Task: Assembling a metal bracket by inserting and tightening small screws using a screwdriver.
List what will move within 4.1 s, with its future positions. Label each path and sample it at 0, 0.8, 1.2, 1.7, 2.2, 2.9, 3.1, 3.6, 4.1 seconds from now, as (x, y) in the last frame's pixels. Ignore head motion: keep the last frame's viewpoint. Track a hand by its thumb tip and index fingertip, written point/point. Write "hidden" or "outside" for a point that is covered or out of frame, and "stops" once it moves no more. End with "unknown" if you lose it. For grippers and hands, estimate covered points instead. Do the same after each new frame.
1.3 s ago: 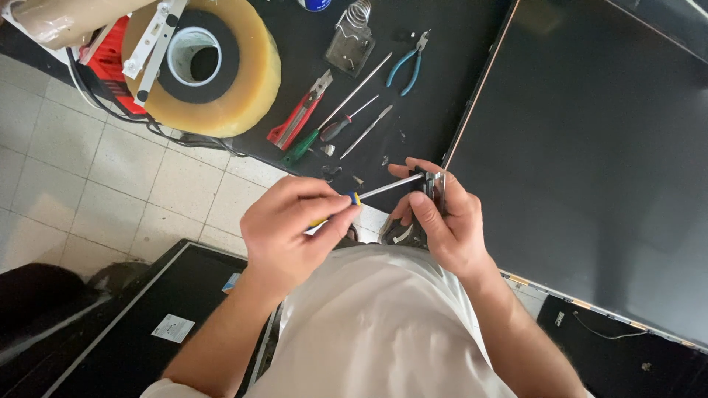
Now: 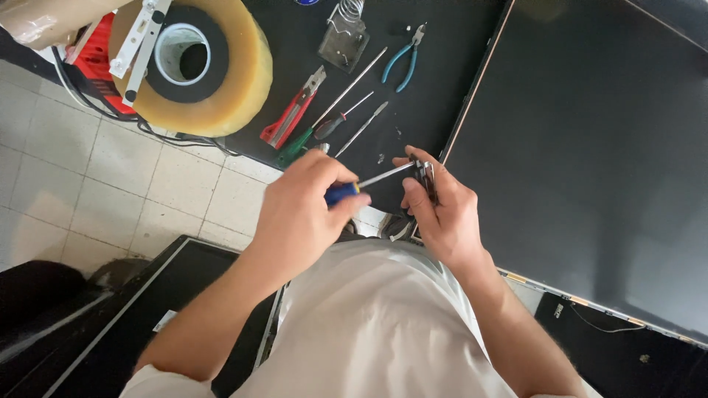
blue and yellow screwdriver: (358, 187) (365, 178) (369, 181) (373, 174) (381, 150) (378, 154) (379, 155) (385, 150) (350, 150)
left hand: (367, 198)/(353, 177) (365, 172)/(358, 166) (389, 196)/(360, 165) (377, 174)/(361, 192) (412, 161)/(401, 160) (410, 159)/(401, 158) (408, 159)/(398, 158) (402, 158)/(393, 169) (374, 151)/(370, 157)
right hand: (411, 182)/(411, 150) (415, 177)/(412, 150) (420, 174)/(415, 150) (415, 167)/(406, 148) (405, 181)/(409, 150) (407, 178)/(412, 145) (405, 182)/(409, 147) (405, 183)/(407, 152) (433, 158)/(429, 139)

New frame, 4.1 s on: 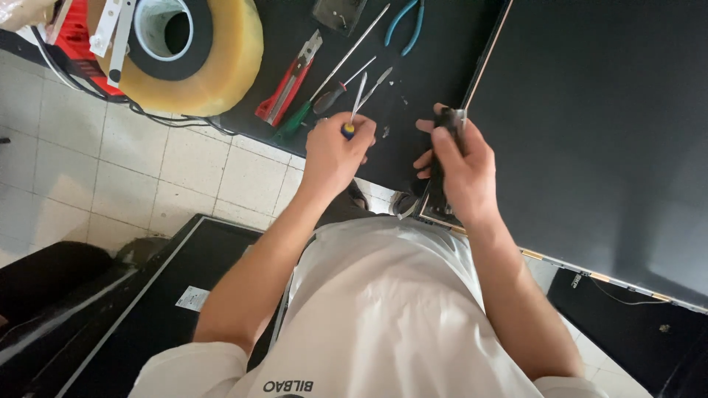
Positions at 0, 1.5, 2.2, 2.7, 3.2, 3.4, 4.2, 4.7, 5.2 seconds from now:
blue and yellow screwdriver: (350, 125) (394, 194) (392, 195) (387, 195) (385, 177) (381, 174) (388, 150) (408, 148) (386, 118)
black and silver metal bracket: (444, 159) (459, 141) (454, 142) (453, 137) (445, 125) (444, 123) (447, 110) (443, 117) (460, 111)
left hand: (375, 125)/(372, 132) (404, 202)/(376, 199) (402, 188)/(370, 204) (386, 211)/(376, 189) (390, 166)/(360, 189) (383, 187)/(374, 169) (403, 164)/(386, 157) (423, 164)/(413, 169) (390, 127)/(383, 119)
right hand: (440, 131)/(437, 109) (480, 102)/(457, 79) (471, 104)/(451, 81) (469, 98)/(448, 76) (457, 88)/(441, 67) (457, 86)/(440, 66) (460, 75)/(445, 54) (459, 77)/(443, 56) (486, 75)/(466, 54)

